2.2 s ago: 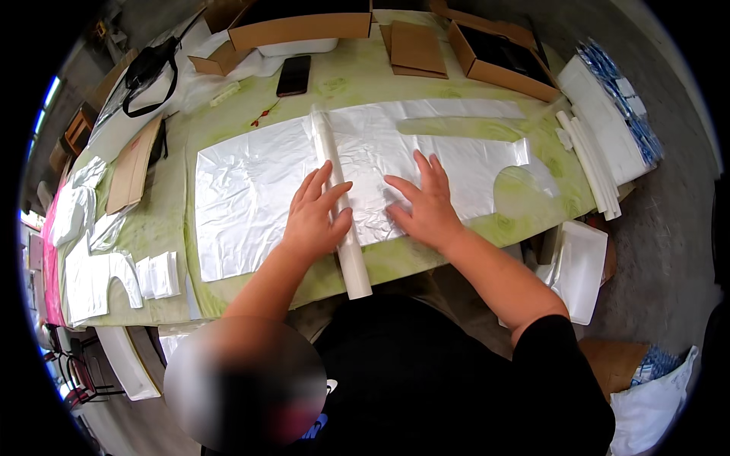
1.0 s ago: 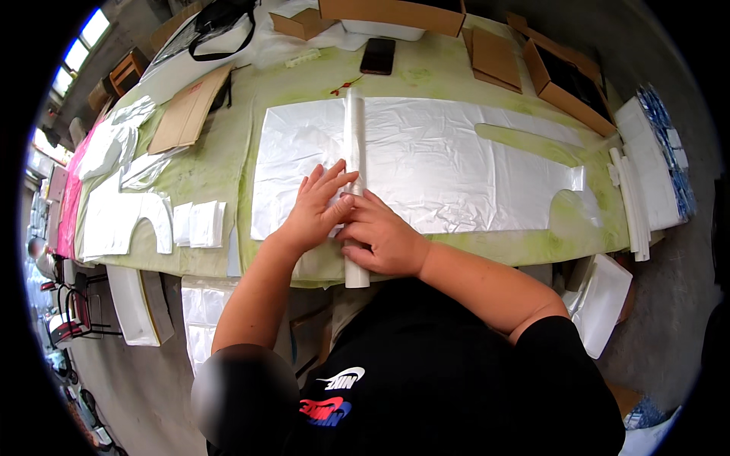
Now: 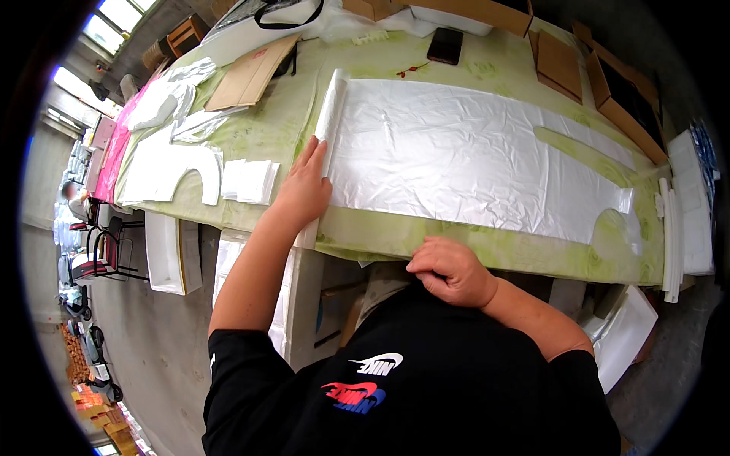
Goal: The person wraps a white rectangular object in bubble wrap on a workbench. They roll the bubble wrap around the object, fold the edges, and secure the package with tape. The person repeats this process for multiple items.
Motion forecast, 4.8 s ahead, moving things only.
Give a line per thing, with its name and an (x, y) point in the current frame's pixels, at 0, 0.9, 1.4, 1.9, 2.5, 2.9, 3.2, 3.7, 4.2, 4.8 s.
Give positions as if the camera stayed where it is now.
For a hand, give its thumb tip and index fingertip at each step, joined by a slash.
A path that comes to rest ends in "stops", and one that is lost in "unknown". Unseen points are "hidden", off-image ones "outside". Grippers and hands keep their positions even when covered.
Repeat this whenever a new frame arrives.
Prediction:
white rolling tube: (318, 157) (452, 175) (490, 217) (496, 223) (495, 222) (523, 260) (533, 304) (563, 289) (529, 192) (567, 181)
thin white plastic sheet: (321, 148) (451, 157) (485, 201) (491, 206) (490, 204) (485, 200) (490, 199) (501, 197) (488, 236) (489, 233)
left hand: (325, 179)/(320, 143) (460, 154)/(426, 109) (481, 148)/(469, 111) (461, 120)/(451, 113) (459, 123)/(454, 114) (456, 125)/(451, 113) (462, 129)/(457, 117) (493, 242)/(516, 195) (464, 271)/(501, 259) (471, 255)/(493, 220)
right hand: (420, 276)/(414, 271) (447, 255)/(459, 199) (493, 285)/(505, 230) (504, 297)/(515, 242) (505, 298)/(517, 244) (518, 336)/(538, 280) (535, 393)/(553, 355) (550, 360)/(571, 330) (559, 244)/(566, 210) (500, 271)/(500, 239)

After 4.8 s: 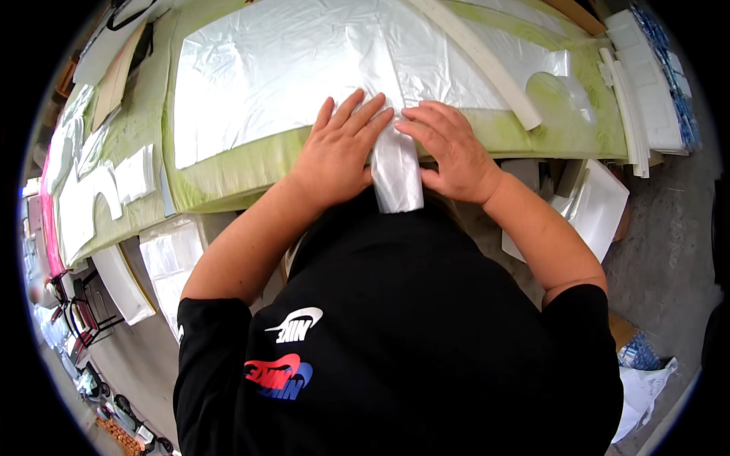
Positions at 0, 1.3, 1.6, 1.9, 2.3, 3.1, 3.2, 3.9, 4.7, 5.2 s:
thin white plastic sheet: (388, 123) (397, 137) (389, 94) (375, 73) (373, 78) (396, 135) (396, 132) (387, 109) (382, 98) (363, 189)
left hand: (376, 155)/(388, 108) (373, 162)/(381, 112) (374, 132)/(368, 114) (371, 118)/(362, 119) (391, 125)/(381, 77) (368, 160)/(379, 136) (368, 155)/(376, 136) (366, 129)/(360, 128) (385, 160)/(383, 119) (355, 161)/(372, 163)
right hand: (418, 164)/(399, 126) (418, 157)/(410, 152) (399, 109)/(405, 105) (386, 85)/(399, 93) (387, 83)/(397, 86) (434, 159)/(420, 136) (429, 156)/(414, 133) (404, 123)/(414, 123) (398, 112)/(393, 79) (381, 186)/(369, 147)

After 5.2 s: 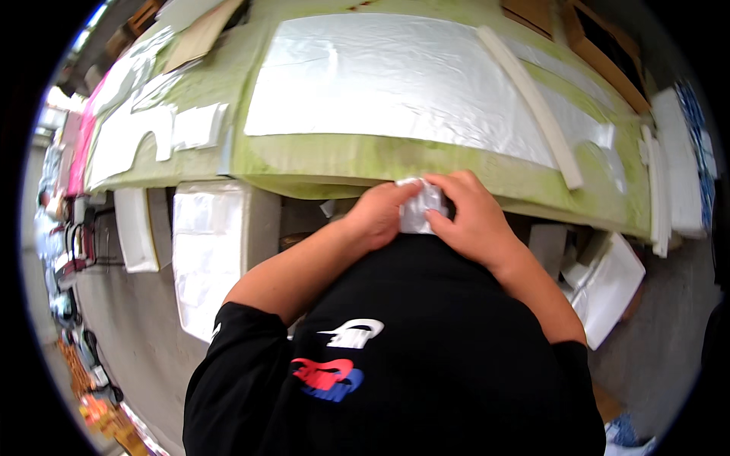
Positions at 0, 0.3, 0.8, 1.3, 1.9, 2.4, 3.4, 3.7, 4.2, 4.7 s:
white rolling tube: (537, 101) (537, 101) (537, 101) (537, 101) (537, 101) (517, 111) (531, 120) stops
thin white plastic sheet: (420, 206) (406, 201) (242, 145) (183, 123) stops
thin white plastic sheet: (428, 85) (428, 85) (428, 85) (428, 85) (428, 85) (428, 85) (420, 115) (419, 110) (425, 99) (442, 107)
left hand: (416, 182)/(428, 189) (406, 181)/(415, 181) (258, 140)/(260, 135) (188, 119)/(185, 117) (180, 126)/(170, 122) (306, 77)/(306, 51) (542, 153)/(537, 147) (547, 141)/(539, 140) (573, 120)/(558, 110) (518, 49)/(512, 50)
right hand: (436, 210)/(433, 172) (419, 195)/(419, 160) (412, 162)/(408, 137) (407, 171)/(400, 154) (475, 160)/(474, 143) (514, 189)/(532, 154) (538, 204)/(545, 192) (550, 181)/(557, 170) (563, 133)/(573, 106) (579, 137)/(599, 127)

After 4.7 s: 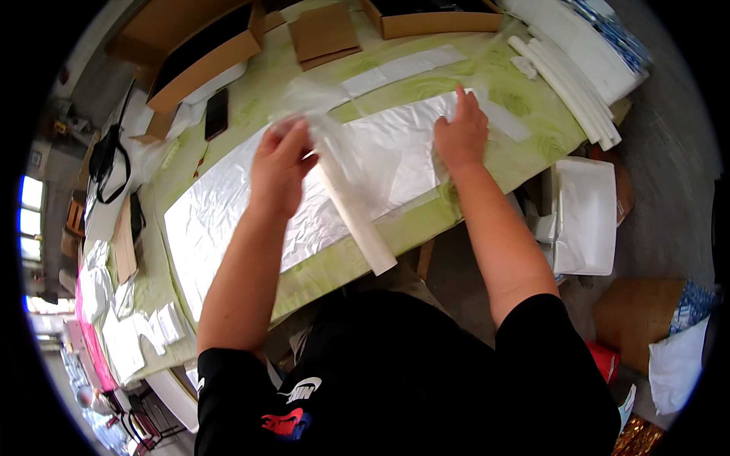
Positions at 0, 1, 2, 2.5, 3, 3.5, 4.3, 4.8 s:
white rolling tube: (342, 197) (307, 205) (257, 236) (240, 246) (216, 265) (187, 280) (263, 247) (317, 237)
thin white plastic sheet: (319, 188) (309, 195) (306, 196) (300, 196) (264, 217) (207, 248) (290, 208) (345, 201)
left hand: (299, 126)/(301, 127) (316, 198)/(299, 160) (289, 242)/(281, 215) (256, 229)/(259, 216) (242, 250)/(232, 235) (216, 264)/(188, 245) (273, 213)/(240, 188) (264, 160)/(257, 149)
right hand: (443, 118)/(456, 90) (351, 268)/(334, 250) (288, 168)/(295, 135) (271, 265)/(262, 257) (264, 313)/(253, 303) (291, 326)/(280, 325) (301, 298)/(281, 251) (371, 288)/(352, 243)

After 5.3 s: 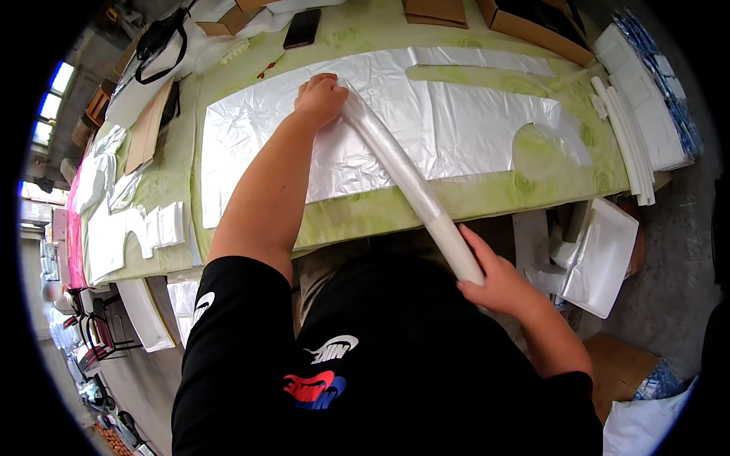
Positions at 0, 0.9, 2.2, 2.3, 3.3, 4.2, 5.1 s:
white rolling tube: (424, 203) (424, 187) (438, 109) stops
thin white plastic sheet: (394, 156) (395, 193) (371, 187) (370, 177) (374, 203) (357, 156) (356, 158)
left hand: (340, 91)/(335, 86) (385, 256)/(408, 201) (366, 205)/(335, 147) (363, 203)/(332, 147) (354, 218)/(356, 186) (355, 195)/(350, 188) (377, 203)/(356, 148)
right hand: (461, 289)/(462, 231) (491, 246)/(499, 211) (384, 195)/(385, 187) (382, 191)/(385, 185) (386, 205)/(384, 197) (373, 178)/(380, 174) (376, 178)/(390, 177)

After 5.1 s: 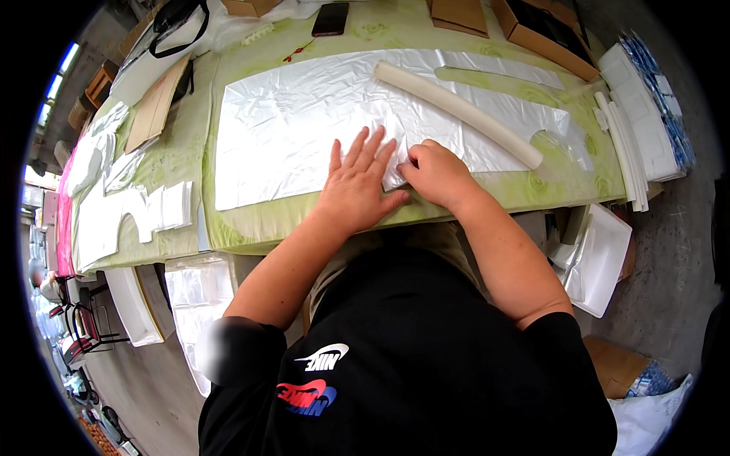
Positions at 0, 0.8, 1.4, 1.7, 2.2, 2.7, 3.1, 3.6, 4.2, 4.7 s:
thin white plastic sheet: (384, 148) (391, 141) (388, 151) (403, 181) (405, 189) (418, 160) (419, 160) (417, 155) (388, 241) (379, 220)
left hand: (403, 194)/(385, 139) (371, 121)/(369, 88) (400, 203)/(388, 149) (395, 227)/(399, 174) (392, 198)/(402, 182) (397, 173)/(391, 168) (411, 173)/(415, 138) (398, 242)/(404, 224) (383, 229)/(393, 222) (364, 232)/(355, 218)
right hand: (403, 169)/(414, 170) (402, 167)/(411, 166) (399, 166)/(408, 165) (412, 212)/(424, 211) (425, 218)/(422, 187) (428, 178)/(436, 181) (428, 172)/(435, 162) (424, 171)/(430, 147) (399, 222)/(401, 214) (392, 204)/(398, 195)

